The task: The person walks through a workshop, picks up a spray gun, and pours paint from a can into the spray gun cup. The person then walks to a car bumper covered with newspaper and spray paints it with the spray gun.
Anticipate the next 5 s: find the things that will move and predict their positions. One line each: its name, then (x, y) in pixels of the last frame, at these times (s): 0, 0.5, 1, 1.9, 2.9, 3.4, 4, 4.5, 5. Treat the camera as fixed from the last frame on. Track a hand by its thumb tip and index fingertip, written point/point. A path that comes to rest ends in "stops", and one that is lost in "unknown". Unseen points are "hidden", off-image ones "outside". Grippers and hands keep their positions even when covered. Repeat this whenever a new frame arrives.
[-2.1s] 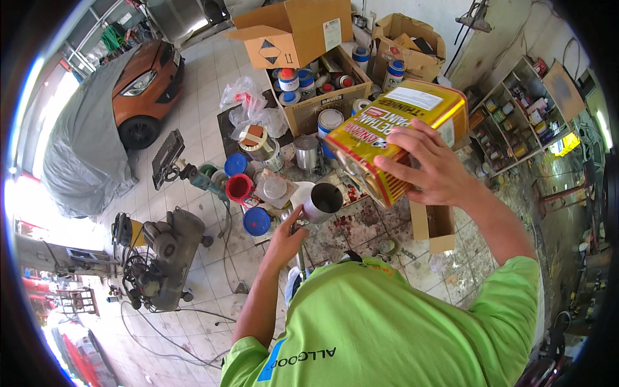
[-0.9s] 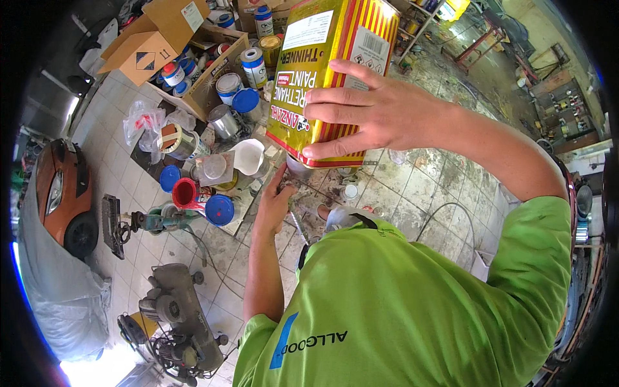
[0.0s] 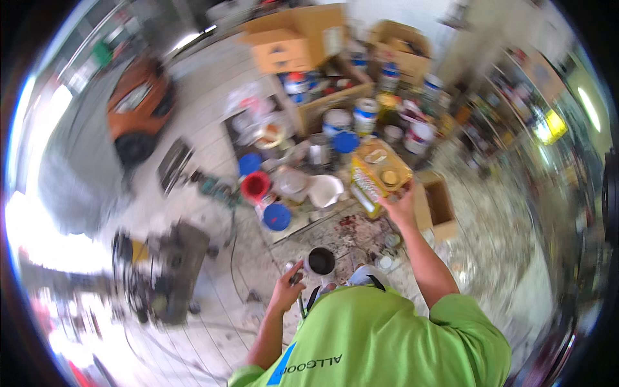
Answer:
metal spray gun with cup: (309, 269) (312, 266) (301, 283) (383, 277) (463, 315) (508, 304) (551, 269) (562, 236) (578, 220)
yellow striped thinner can: (379, 177) (362, 170) (362, 172) (362, 172) (362, 172) hidden hidden hidden hidden
left hand: (303, 287)/(299, 263) (318, 284)/(302, 263) (309, 299)/(291, 281) (365, 281)/(382, 267) (453, 322)/(465, 307) (504, 308)/(509, 297) (549, 273)/(551, 264) (562, 241)/(561, 232) (577, 221)/(577, 217)
right hand: (378, 198)/(405, 174) (368, 184)/(384, 163) (347, 243)/(342, 237) (382, 360)/(382, 362) (361, 382)/(358, 383) (414, 384)/(409, 386) (470, 356)/(461, 361) (554, 285)/(547, 291) (546, 281)/(541, 286)

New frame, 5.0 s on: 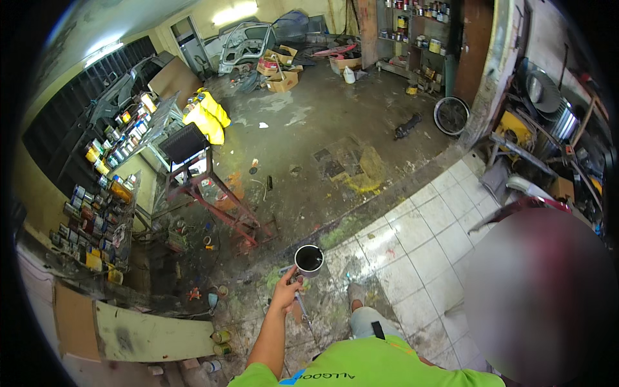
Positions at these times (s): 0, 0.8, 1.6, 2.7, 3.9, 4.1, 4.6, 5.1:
metal spray gun with cup: (303, 269) (280, 126) (240, 95) (183, 100) (179, 99) (179, 100) (187, 100) (191, 103)
yellow striped thinner can: (148, 102) (148, 102) (148, 102) (148, 102) (148, 104) (149, 95) (161, 101) (160, 106)
left hand: (299, 287)/(295, 267) (274, 135)/(272, 128) (241, 95)/(236, 98) (188, 96)/(183, 99) (184, 95)/(181, 99) (185, 95)/(181, 99) (193, 96)/(190, 100) (197, 98)/(194, 102)
right hand: (405, 341)/(408, 350) (347, 189)/(349, 192) (245, 102)/(246, 99) (195, 98)/(191, 100) (139, 96)/(141, 96) (142, 91)/(143, 90) (155, 94)/(153, 95) (165, 102)/(165, 95)

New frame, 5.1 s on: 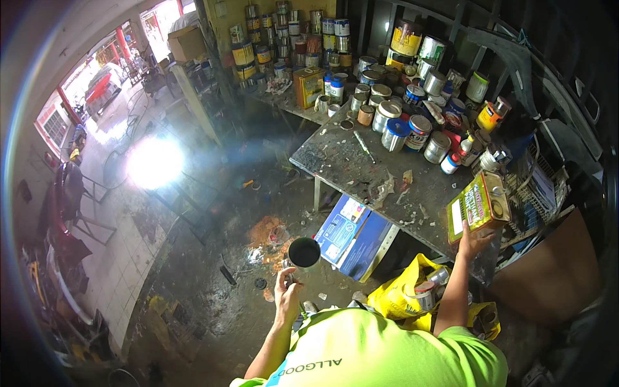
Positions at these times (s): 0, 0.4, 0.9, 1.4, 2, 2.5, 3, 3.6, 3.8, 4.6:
metal spray gun with cup: (297, 262) (267, 238) (273, 151) (286, 136) (292, 132) (295, 134) (294, 136) (282, 147) (276, 145) (149, 241)
yellow striped thinner can: (477, 208) (476, 202) (338, 117) (300, 85) (284, 66) (288, 63) (298, 67) (320, 114) (356, 127) (348, 141)
left hand: (299, 286)/(294, 271) (264, 259)/(263, 244) (265, 165)/(267, 155) (276, 147)/(281, 137) (280, 140)/(289, 133) (283, 141)/(294, 135) (282, 143)/(292, 137) (268, 159)/(275, 150) (261, 160)/(267, 148) (150, 251)/(147, 245)
right hand: (466, 222)/(495, 230) (460, 226)/(490, 223) (369, 132)/(378, 98) (338, 97)/(318, 67) (318, 77)/(297, 65) (319, 76)/(303, 69) (332, 86)/(311, 72) (351, 139)/(361, 109) (363, 162)/(384, 147) (302, 224)/(313, 214)

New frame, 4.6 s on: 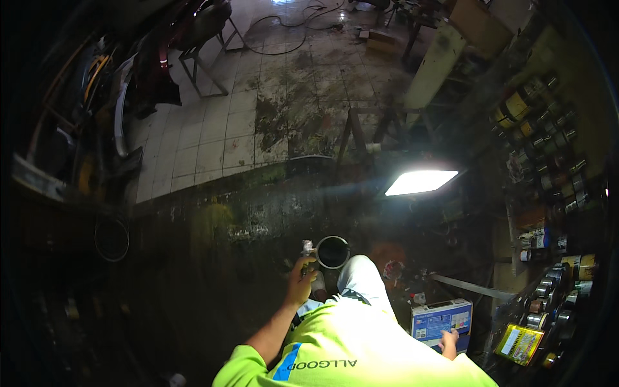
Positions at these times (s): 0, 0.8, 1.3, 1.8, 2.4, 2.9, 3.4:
metal spray gun with cup: (322, 257) (228, 129) (279, 54) (289, 26) (330, 0) outside outside
left hand: (316, 272)/(316, 259) (231, 139)/(227, 130) (276, 62)/(277, 56) (290, 32)/(289, 27) (327, 3)/(327, 1) outside outside
right hand: (442, 334)/(452, 330) (310, 178)/(311, 181) (324, 179)/(328, 186) (353, 32)/(355, 35) (369, 73)/(370, 77) outside/(376, 0) (363, 20)/(364, 23)

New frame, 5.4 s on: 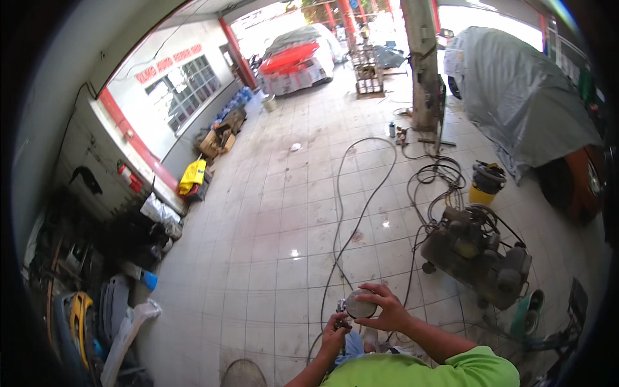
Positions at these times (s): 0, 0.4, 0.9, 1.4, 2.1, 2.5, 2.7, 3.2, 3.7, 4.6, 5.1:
metal spray gun with cup: (352, 312) (311, 235) (301, 168) (263, 143) (278, 109) (259, 102) (256, 103) (258, 99) (248, 89) (245, 84) (246, 82)
round gray spray cup lid: (361, 304) (310, 220) (305, 161) (260, 140) (281, 106) (262, 99) (258, 100) (260, 97) (249, 87) (246, 83) (247, 81)
left hand: (347, 329)/(347, 316) (311, 256)/(310, 247) (301, 175)/(299, 172) (270, 142)/(265, 142) (271, 112)/(275, 112) (233, 147)/(232, 147) (237, 150)/(237, 153) (237, 113)/(237, 115) (234, 122)/(234, 124) (234, 103)/(234, 104) (235, 102)/(234, 103)
right hand: (359, 322)/(358, 299) (308, 234)/(307, 216) (300, 159)/(311, 144) (270, 149)/(271, 148) (276, 117)/(277, 113) (259, 106)/(258, 104) (257, 105)/(255, 103) (255, 102)/(256, 101) (246, 91)/(247, 90) (244, 86)/(245, 85) (244, 84)/(245, 83)

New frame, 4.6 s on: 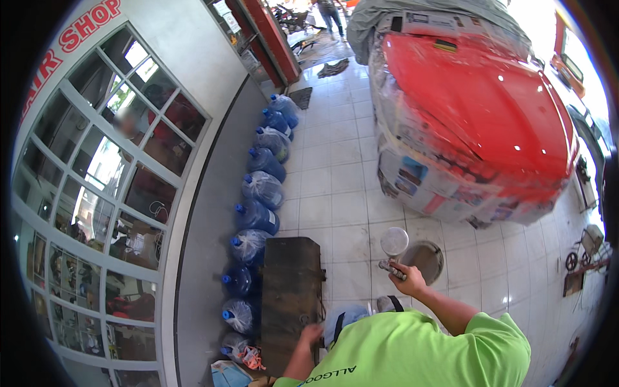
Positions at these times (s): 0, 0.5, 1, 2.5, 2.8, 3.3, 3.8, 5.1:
metal spray gun with cup: (393, 255) (358, 170) (347, 103) (342, 43) (348, 35) (353, 24) (353, 17) (359, 7)
round gray spray cup lid: (395, 241) (362, 158) (349, 97) (342, 40) (350, 34) (353, 22) (355, 15) (361, 5)
left hand: (322, 328)/(322, 328) (304, 250)/(300, 256) (305, 137)/(304, 142) (316, 76)/(314, 80) (331, 50)/(330, 53) (325, 51)/(325, 53) (332, 35)/(331, 37) (343, 11)/(342, 13)
right hand: (390, 277)/(391, 263) (354, 185)/(355, 176) (343, 112)/(345, 107) (340, 45)/(342, 45) (347, 37)/(347, 36) (351, 25)/(351, 25) (351, 19)/(352, 18) (356, 8)/(358, 8)

